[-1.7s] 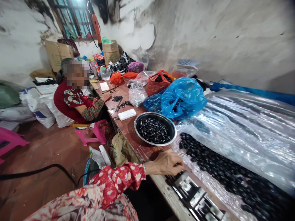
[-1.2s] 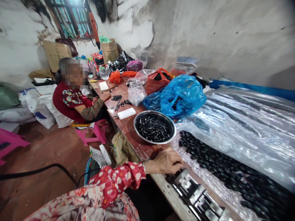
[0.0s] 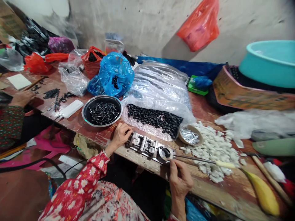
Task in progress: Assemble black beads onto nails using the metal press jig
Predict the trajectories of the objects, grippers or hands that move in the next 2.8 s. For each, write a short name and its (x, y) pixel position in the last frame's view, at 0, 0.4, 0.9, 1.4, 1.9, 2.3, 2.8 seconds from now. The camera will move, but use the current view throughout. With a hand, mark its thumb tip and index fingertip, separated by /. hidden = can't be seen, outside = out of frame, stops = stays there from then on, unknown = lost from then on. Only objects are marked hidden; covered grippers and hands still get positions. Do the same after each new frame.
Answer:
right hand: (172, 163)/(171, 162) (173, 162)/(171, 161) (217, 200)/(209, 192) (202, 205)/(193, 208) (195, 200)/(176, 189) (181, 195)/(173, 169) (268, 210)/(225, 176)

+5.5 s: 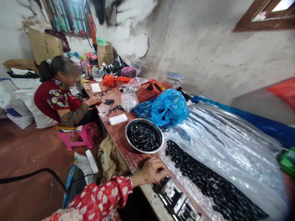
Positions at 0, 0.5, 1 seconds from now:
left hand: (169, 174)/(166, 173) (168, 172)/(165, 172) (168, 167)/(166, 170)

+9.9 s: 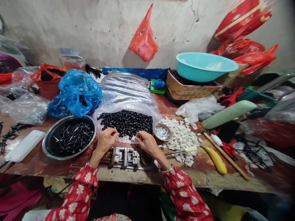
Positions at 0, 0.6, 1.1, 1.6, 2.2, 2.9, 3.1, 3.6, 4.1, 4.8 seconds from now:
small black bead: hidden hidden (117, 149) (118, 156) hidden hidden hidden hidden hidden hidden
small black bead: hidden hidden (139, 151) (133, 159) hidden hidden hidden hidden hidden hidden
left hand: (117, 133)/(117, 135) (119, 135)/(121, 133) (118, 151)/(120, 149) (118, 158)/(121, 155) (120, 161)/(121, 158) (120, 161)/(122, 159) (120, 162)/(121, 159) (118, 159)/(121, 156) (118, 157)/(121, 155) (118, 160)/(118, 161)
right hand: (137, 138)/(137, 140) (134, 138)/(130, 138) (141, 153)/(139, 151) (136, 162)/(131, 161) (134, 163)/(131, 161) (134, 165)/(133, 160) (131, 185)/(128, 180) (106, 209)/(109, 217) (128, 201)/(126, 204) (123, 204)/(121, 208)

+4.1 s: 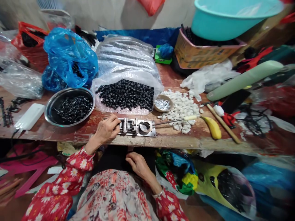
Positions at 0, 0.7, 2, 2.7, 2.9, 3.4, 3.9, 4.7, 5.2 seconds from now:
left hand: (117, 125)/(120, 123) (117, 128)/(118, 128) (122, 108)/(123, 108) (119, 120)/(123, 120) (118, 121)/(122, 120) (118, 122)/(121, 121) (118, 122)/(121, 121) (117, 121)/(120, 120) (114, 124)/(113, 116)
right hand: (127, 158)/(126, 160) (124, 160)/(122, 163) (132, 110)/(132, 110) (134, 122)/(133, 122) (133, 122)/(131, 122) (130, 121)/(131, 122) (131, 121)/(131, 121) (132, 122)/(131, 121) (140, 124)/(140, 117)

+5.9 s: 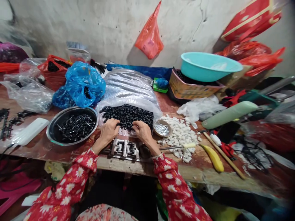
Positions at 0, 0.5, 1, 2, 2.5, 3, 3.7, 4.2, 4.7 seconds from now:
thin silver nail: hidden hidden hidden hidden hidden (164, 123) (146, 144) (133, 144) hidden
left hand: (117, 126)/(120, 124) (114, 135)/(115, 136) (104, 133)/(94, 121) (114, 147)/(112, 137) (116, 147)/(115, 138) (120, 146)/(121, 139) (144, 148)/(144, 146) (119, 151)/(123, 151) (121, 153)/(125, 153)
right hand: (133, 127)/(131, 126) (162, 129)/(160, 127) (162, 128)/(159, 129) (164, 126)/(163, 128) (166, 125)/(166, 126) (167, 125)/(165, 126) (149, 142)/(149, 142) (136, 146)/(133, 148) (128, 144)/(127, 146)

